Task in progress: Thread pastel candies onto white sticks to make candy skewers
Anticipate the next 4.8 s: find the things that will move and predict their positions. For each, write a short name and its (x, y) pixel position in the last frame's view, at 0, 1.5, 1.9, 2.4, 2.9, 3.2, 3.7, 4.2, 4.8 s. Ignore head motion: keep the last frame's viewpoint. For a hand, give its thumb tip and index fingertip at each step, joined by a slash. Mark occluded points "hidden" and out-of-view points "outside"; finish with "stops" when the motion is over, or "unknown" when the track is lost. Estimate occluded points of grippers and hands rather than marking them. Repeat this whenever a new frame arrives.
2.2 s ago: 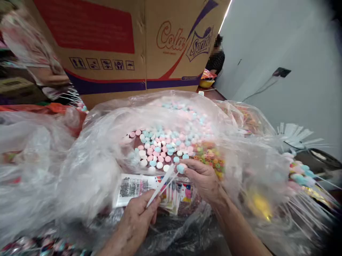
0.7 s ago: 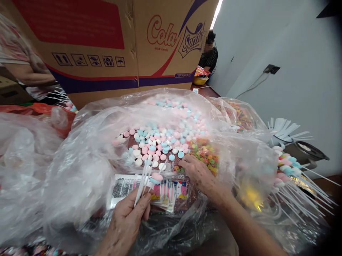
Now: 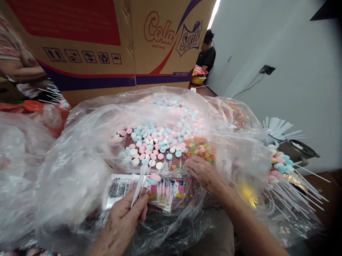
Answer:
bunch of white sticks: (140, 185) (155, 189) (124, 183) (126, 185) (135, 186) (146, 185) (149, 186) stops
pastel candy skewer: (153, 181) (165, 187) (139, 178) (141, 178) (148, 178) (155, 180) (157, 182) (160, 179) (158, 183)
blue and white round candy: hidden hidden hidden (159, 166) (162, 161) (167, 161) (168, 163) (165, 166) (161, 177)
left hand: (149, 195)/(147, 209) (156, 199)/(159, 214) (135, 194)/(136, 203) (136, 193)/(137, 206) (139, 194)/(136, 214) (146, 194)/(141, 214) (147, 195)/(146, 212) (151, 195)/(153, 209) (154, 194)/(155, 208)
right hand: (189, 168)/(187, 173) (177, 174)/(170, 168) (171, 160)/(166, 159) (163, 165)/(158, 166) (162, 163)/(159, 160) (167, 161)/(168, 158) (169, 164)/(166, 158) (167, 170)/(163, 162) (164, 181)/(155, 173)

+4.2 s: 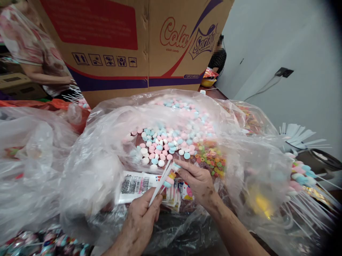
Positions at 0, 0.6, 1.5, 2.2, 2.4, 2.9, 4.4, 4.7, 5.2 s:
bunch of white sticks: (160, 184) (160, 184) (156, 184) (158, 187) (158, 187) (161, 189) (169, 190) (165, 189) (129, 186)
pastel candy skewer: (170, 179) (168, 183) (171, 180) (172, 183) (172, 183) (174, 185) (180, 191) (176, 190) (145, 183)
blue and white round candy: (175, 167) (171, 178) (175, 171) (177, 175) (177, 175) (179, 177) (183, 186) (178, 185) (148, 175)
left hand: (161, 194)/(162, 208) (164, 193)/(164, 207) (168, 196)/(163, 211) (169, 199)/(165, 213) (168, 199)/(165, 212) (167, 200)/(166, 215) (171, 202)/(175, 208) (169, 201)/(164, 225) (142, 197)/(137, 219)
right hand: (177, 171)/(174, 163) (175, 182)/(166, 173) (210, 171)/(203, 166) (201, 168)/(197, 169) (199, 165)/(195, 167) (197, 170)/(192, 170) (194, 188)/(184, 175) (190, 190)/(178, 177) (173, 159)/(169, 161)

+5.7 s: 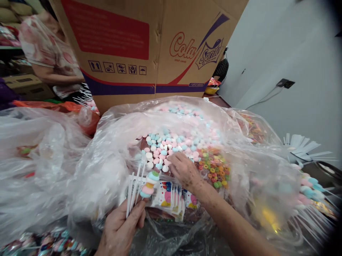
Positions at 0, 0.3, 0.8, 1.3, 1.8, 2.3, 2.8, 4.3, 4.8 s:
bunch of white sticks: (134, 189) (134, 190) (135, 189) (155, 191) (159, 192) (160, 193) (161, 191) hidden hidden
pastel candy skewer: (150, 185) (150, 186) (151, 186) (165, 187) (168, 188) (169, 188) (171, 190) (326, 174) hidden
pink round candy: hidden hidden hidden (180, 165) (182, 170) (180, 172) (179, 176) (330, 167) hidden
left hand: (147, 200)/(146, 213) (147, 201)/(145, 218) (148, 201)/(146, 216) (155, 201)/(151, 219) (159, 201)/(155, 220) (161, 201)/(159, 216) (162, 202)/(165, 207) unknown
right hand: (172, 163)/(166, 161) (171, 163)/(165, 162) (169, 165)/(165, 164) (180, 165)/(177, 162) (181, 170)/(176, 165) (181, 173)/(173, 166) (183, 178)/(172, 170) (322, 181)/(321, 163) (334, 193)/(334, 180)

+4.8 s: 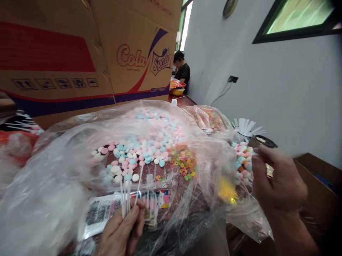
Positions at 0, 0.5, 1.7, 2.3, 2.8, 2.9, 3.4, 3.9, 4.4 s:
bunch of white sticks: hidden (134, 207) (106, 201) stops
white stick with candies: hidden (146, 201) (123, 192) stops
right hand: (250, 160)/(249, 150) (140, 211)/(139, 220) (142, 177)/(139, 175) (147, 167)/(149, 172) (151, 170)/(149, 173) (150, 173)/(149, 177) (147, 177)/(144, 179) (147, 167)/(143, 167) (146, 169)/(142, 169)

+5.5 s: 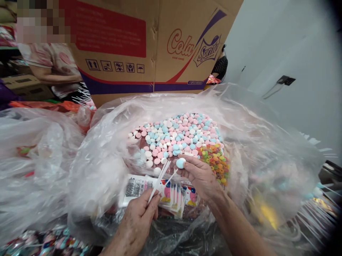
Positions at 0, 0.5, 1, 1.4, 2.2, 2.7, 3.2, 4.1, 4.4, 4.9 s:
bunch of white sticks: (158, 182) (159, 181) (160, 182) (160, 182) (160, 176) (161, 181) (166, 184) (179, 188) stops
white stick with candies: (168, 181) (167, 180) (168, 181) (167, 184) (169, 181) (170, 187) (174, 190) (182, 193) (182, 196) (181, 197)
blue and white round candy: (181, 163) (178, 166) (176, 170) (175, 172) (168, 183) (170, 188) (173, 192) (180, 195) (180, 197) (180, 199)
left hand: (159, 194)/(157, 213) (159, 195)/(156, 211) (160, 196)/(158, 211) (161, 196)/(161, 210) (165, 191)/(162, 210) (169, 196)/(165, 215) (169, 200)/(167, 220) (175, 202)/(175, 215) (175, 203)/(172, 219) (176, 203)/(176, 218)
right hand: (183, 162)/(179, 157) (180, 165)/(175, 160) (178, 173)/(171, 164) (177, 173)/(169, 165) (203, 173)/(196, 166) (208, 174)/(203, 173) (205, 171)/(201, 174) (200, 179)/(200, 173) (199, 185)/(198, 178) (188, 199)/(186, 182)

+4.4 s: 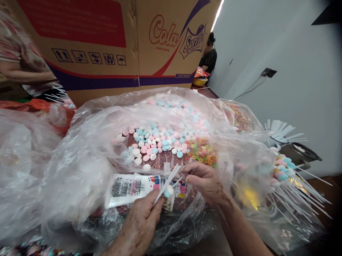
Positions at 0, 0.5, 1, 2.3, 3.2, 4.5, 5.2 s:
bunch of white sticks: (167, 183) (166, 183) (146, 180) (122, 180) (131, 179) (138, 178) (138, 179)
white stick with candies: (169, 190) (169, 191) (157, 186) (136, 183) (141, 182) (146, 182) (146, 183)
blue and white round candy: (168, 191) (168, 193) (156, 189) (135, 185) (140, 185) (145, 184) (145, 185)
white round candy: hidden hidden hidden (162, 163) (156, 157) (169, 158) (170, 158)
left hand: (163, 198)/(161, 213) (164, 198)/(164, 212) (153, 195)/(152, 212) (135, 192)/(132, 213) (137, 192)/(137, 207) (141, 192)/(138, 209) (140, 193)/(141, 207)
right hand: (186, 178)/(185, 171) (174, 193)/(173, 176) (170, 163)/(166, 161) (164, 164)/(160, 165) (156, 159)/(154, 158) (170, 160)/(167, 160) (172, 158)/(169, 158)

